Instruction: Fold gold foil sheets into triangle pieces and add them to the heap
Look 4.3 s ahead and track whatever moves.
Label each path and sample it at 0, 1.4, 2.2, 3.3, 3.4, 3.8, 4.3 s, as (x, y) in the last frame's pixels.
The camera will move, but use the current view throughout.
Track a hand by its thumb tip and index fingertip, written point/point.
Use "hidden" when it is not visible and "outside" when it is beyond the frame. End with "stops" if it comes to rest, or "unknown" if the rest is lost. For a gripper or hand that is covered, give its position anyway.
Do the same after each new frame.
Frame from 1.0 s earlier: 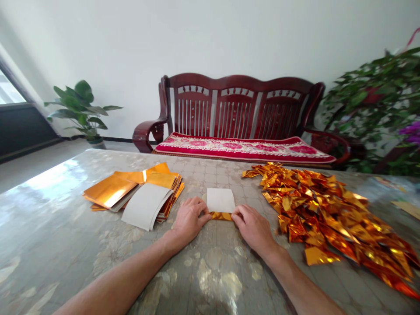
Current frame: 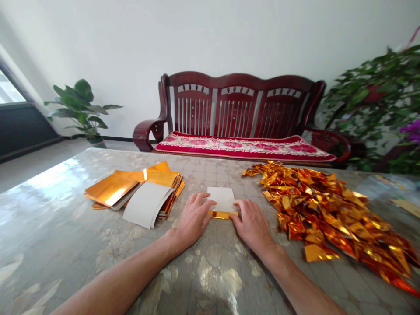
gold foil sheet with grey backing: (221, 202) (211, 206) (222, 198) (220, 204) stops
left hand: (210, 212)/(216, 205) (221, 227)/(229, 224) (211, 206)/(213, 206) (214, 211)/(214, 215) (212, 210)/(211, 215) (210, 210)/(206, 215) (209, 210)/(203, 215)
right hand: (235, 212)/(234, 206) (232, 207)/(232, 203) (239, 207)/(231, 206) (229, 210)/(230, 216) stops

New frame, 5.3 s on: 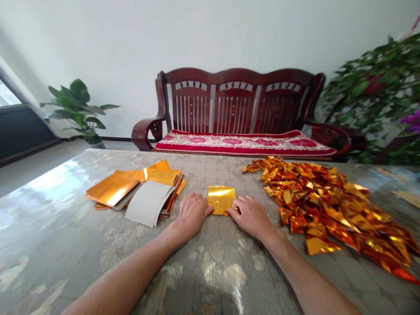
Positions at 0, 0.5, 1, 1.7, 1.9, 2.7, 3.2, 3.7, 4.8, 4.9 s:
gold foil sheet with grey backing: (221, 200) (222, 200) (222, 198) (223, 200) (221, 204) (215, 209) (215, 209) stops
left hand: (212, 207)/(204, 210) (212, 207)/(207, 205) (216, 223)/(219, 220) (215, 211)/(208, 208) (213, 209)/(205, 204) (201, 216)/(205, 202) (198, 216)/(203, 192) (198, 215)/(202, 187) (212, 223)/(213, 225) (212, 225)/(212, 226)
right hand: (229, 209)/(237, 213) (230, 208)/(238, 214) (229, 216)/(225, 217) (240, 216)/(237, 219) (237, 220)/(233, 223) (232, 226)/(228, 229) (232, 226)/(228, 229) (232, 227)/(227, 229) (226, 224)/(227, 226) (228, 222)/(228, 226)

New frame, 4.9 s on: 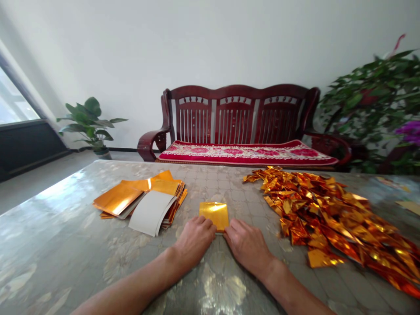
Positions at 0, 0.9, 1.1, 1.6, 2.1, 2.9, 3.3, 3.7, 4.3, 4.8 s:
gold foil sheet with grey backing: (215, 215) (218, 205) (216, 202) (222, 207) (222, 211) (221, 213) (221, 213) (221, 214) (220, 210) (221, 214)
left hand: (213, 236)/(213, 237) (223, 214)/(217, 217) (222, 213)/(218, 218) (209, 206)/(211, 217) (218, 226)/(218, 226) (213, 218)/(208, 222) (213, 217)/(206, 221) (213, 218)/(205, 220) (215, 229)/(218, 229) (205, 232)/(211, 225)
right hand: (228, 232)/(228, 237) (223, 222)/(220, 215) (228, 219)/(222, 214) (230, 219)/(225, 217) (230, 223)/(230, 226) (231, 218)/(235, 224) (232, 217)/(236, 223) (231, 218)/(236, 223) (224, 226)/(221, 224) (240, 226)/(236, 227)

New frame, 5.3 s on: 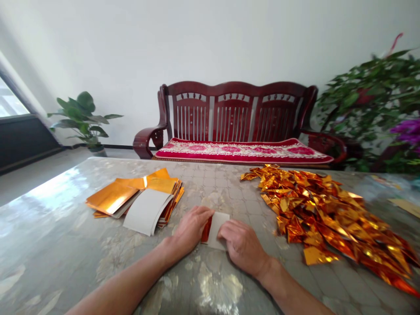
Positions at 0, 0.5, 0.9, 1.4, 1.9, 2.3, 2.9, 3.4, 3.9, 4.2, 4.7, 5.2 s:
gold foil sheet with grey backing: (215, 229) (215, 236) (214, 237) (221, 230) (222, 228) (222, 224) (221, 219) (217, 218) stops
left hand: (208, 218)/(216, 217) (210, 214)/(218, 206) (206, 212)/(216, 205) (216, 235)/(223, 231) (221, 246)/(217, 228) (211, 231)/(215, 226) (213, 223)/(212, 226) (209, 216)/(205, 222) (206, 217)/(202, 223) (206, 217)/(201, 223) (206, 218)/(202, 222) (207, 219)/(201, 219)
right hand: (227, 234)/(221, 241) (226, 228)/(212, 226) (218, 227)/(215, 227) (226, 223)/(227, 227) (235, 234)/(230, 232) (235, 231)/(228, 223) (233, 218)/(231, 223) (228, 215)/(232, 220) stops

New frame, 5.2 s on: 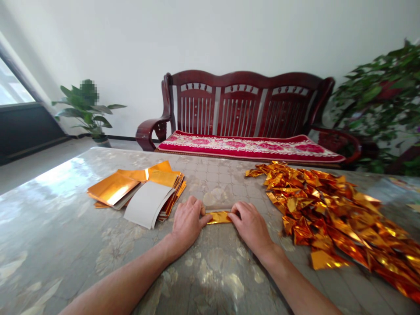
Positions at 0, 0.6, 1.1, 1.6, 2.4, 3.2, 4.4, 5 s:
left hand: (209, 215)/(202, 214) (216, 227)/(224, 222) (220, 239)/(225, 222) (215, 244)/(216, 221) unknown
right hand: (232, 212)/(234, 217) (232, 211)/(235, 213) (229, 217)/(226, 218) (234, 226)/(226, 216) (228, 225)/(226, 228) (223, 226)/(222, 227) (226, 217)/(225, 221) (227, 215)/(226, 220)

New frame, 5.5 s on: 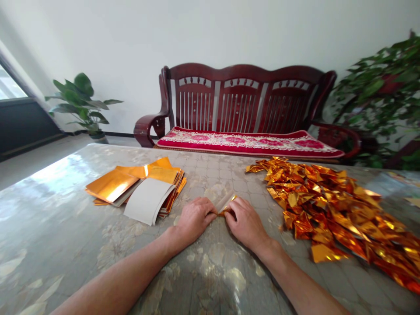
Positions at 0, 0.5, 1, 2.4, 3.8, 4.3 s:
left hand: (214, 214)/(215, 216) (213, 214)/(214, 217) (215, 211)/(214, 215) (217, 221)/(224, 221) (216, 224)/(223, 220) (224, 230)/(227, 231)

